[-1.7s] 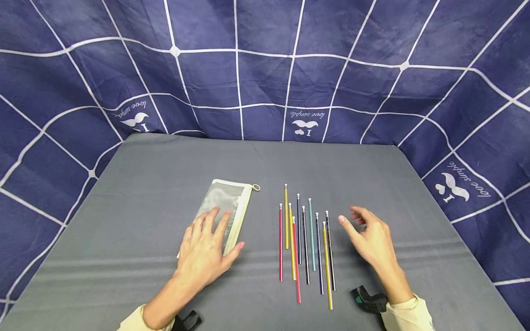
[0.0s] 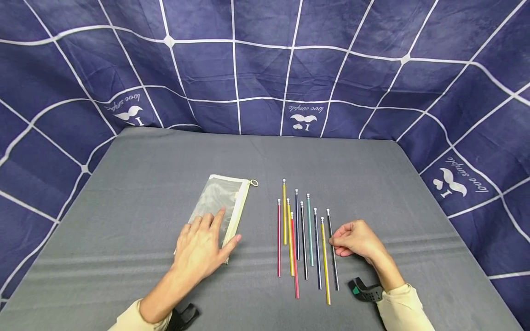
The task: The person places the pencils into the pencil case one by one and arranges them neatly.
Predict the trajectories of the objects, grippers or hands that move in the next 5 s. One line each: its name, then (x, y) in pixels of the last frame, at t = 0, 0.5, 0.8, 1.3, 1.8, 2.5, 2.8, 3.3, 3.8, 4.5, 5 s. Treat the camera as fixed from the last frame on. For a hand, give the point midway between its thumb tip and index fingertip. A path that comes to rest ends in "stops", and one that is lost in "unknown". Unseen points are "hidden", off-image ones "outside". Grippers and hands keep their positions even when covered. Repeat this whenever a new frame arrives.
black pencil: (333, 249) (334, 250) (334, 249) (335, 247) (335, 241) (326, 234) (317, 231) (307, 227) (291, 222) (270, 222) (261, 219)
left hand: (226, 225) (227, 226) (225, 228) (218, 237) (219, 232) (219, 228) (220, 230) stops
right hand: (331, 245) (331, 246) (332, 245) (333, 242) (333, 236) (327, 227) (318, 226) (306, 222) (290, 217) (268, 217) (258, 213)

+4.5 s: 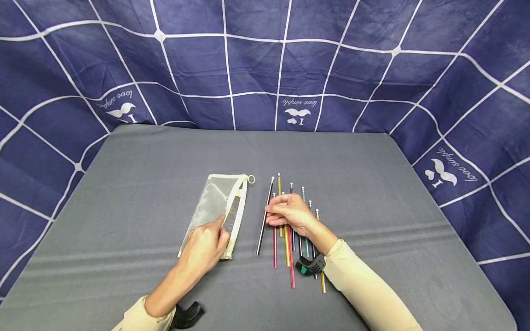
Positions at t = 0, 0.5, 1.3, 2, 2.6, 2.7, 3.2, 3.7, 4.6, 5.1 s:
black pencil: (265, 216) (256, 213) (239, 213) (234, 214) hidden hidden hidden hidden hidden hidden
right hand: (263, 211) (253, 207) (236, 209) (229, 214) (242, 208) (245, 207) (259, 210) (274, 209) (295, 213) (309, 220)

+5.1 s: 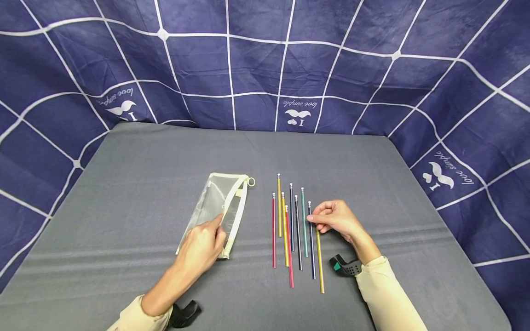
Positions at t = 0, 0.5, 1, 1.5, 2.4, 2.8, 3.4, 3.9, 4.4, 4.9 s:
yellow pencil: (320, 251) (320, 251) (319, 251) (323, 249) (323, 238) (315, 227) (298, 218) (285, 212) (270, 209) (257, 208)
right hand: (309, 220) (317, 232) (316, 233) (318, 232) (322, 221) (316, 212) (303, 203) (292, 197) (277, 195) (264, 195)

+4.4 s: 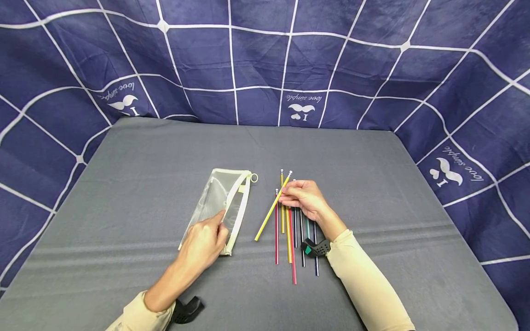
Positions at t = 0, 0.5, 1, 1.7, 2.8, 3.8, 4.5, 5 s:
yellow pencil: (273, 206) (260, 205) (243, 211) (228, 211) (202, 209) stops
right hand: (280, 192) (267, 192) (248, 199) (233, 201) (240, 202) (270, 205) (290, 207) (301, 208)

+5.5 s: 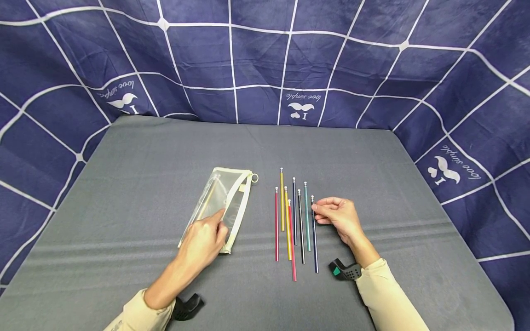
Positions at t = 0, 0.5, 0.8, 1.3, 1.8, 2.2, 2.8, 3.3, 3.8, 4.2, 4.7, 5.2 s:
dark blue pencil: (315, 234) (315, 234) (315, 234) (316, 234) (318, 236) (319, 237) (320, 235) (320, 232) (319, 228) (313, 224) (308, 220) (301, 210)
right hand: (313, 208) (313, 219) (313, 220) (314, 222) (315, 224) (316, 223) (318, 222) (318, 218) (317, 215) (314, 212) (310, 207) (305, 198)

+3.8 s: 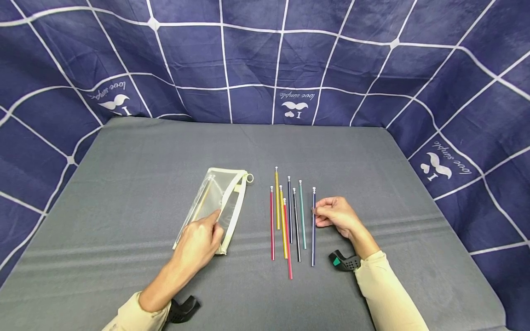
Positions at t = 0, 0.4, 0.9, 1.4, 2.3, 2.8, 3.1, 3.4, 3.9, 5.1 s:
dark blue pencil: (314, 226) (308, 222) (303, 218) (296, 208) (274, 201) (261, 202) (254, 202) (248, 201) (236, 209) hidden
right hand: (312, 213) (309, 210) (305, 205) (300, 196) (278, 190) (265, 191) (258, 192) (251, 190) (238, 199) (232, 202)

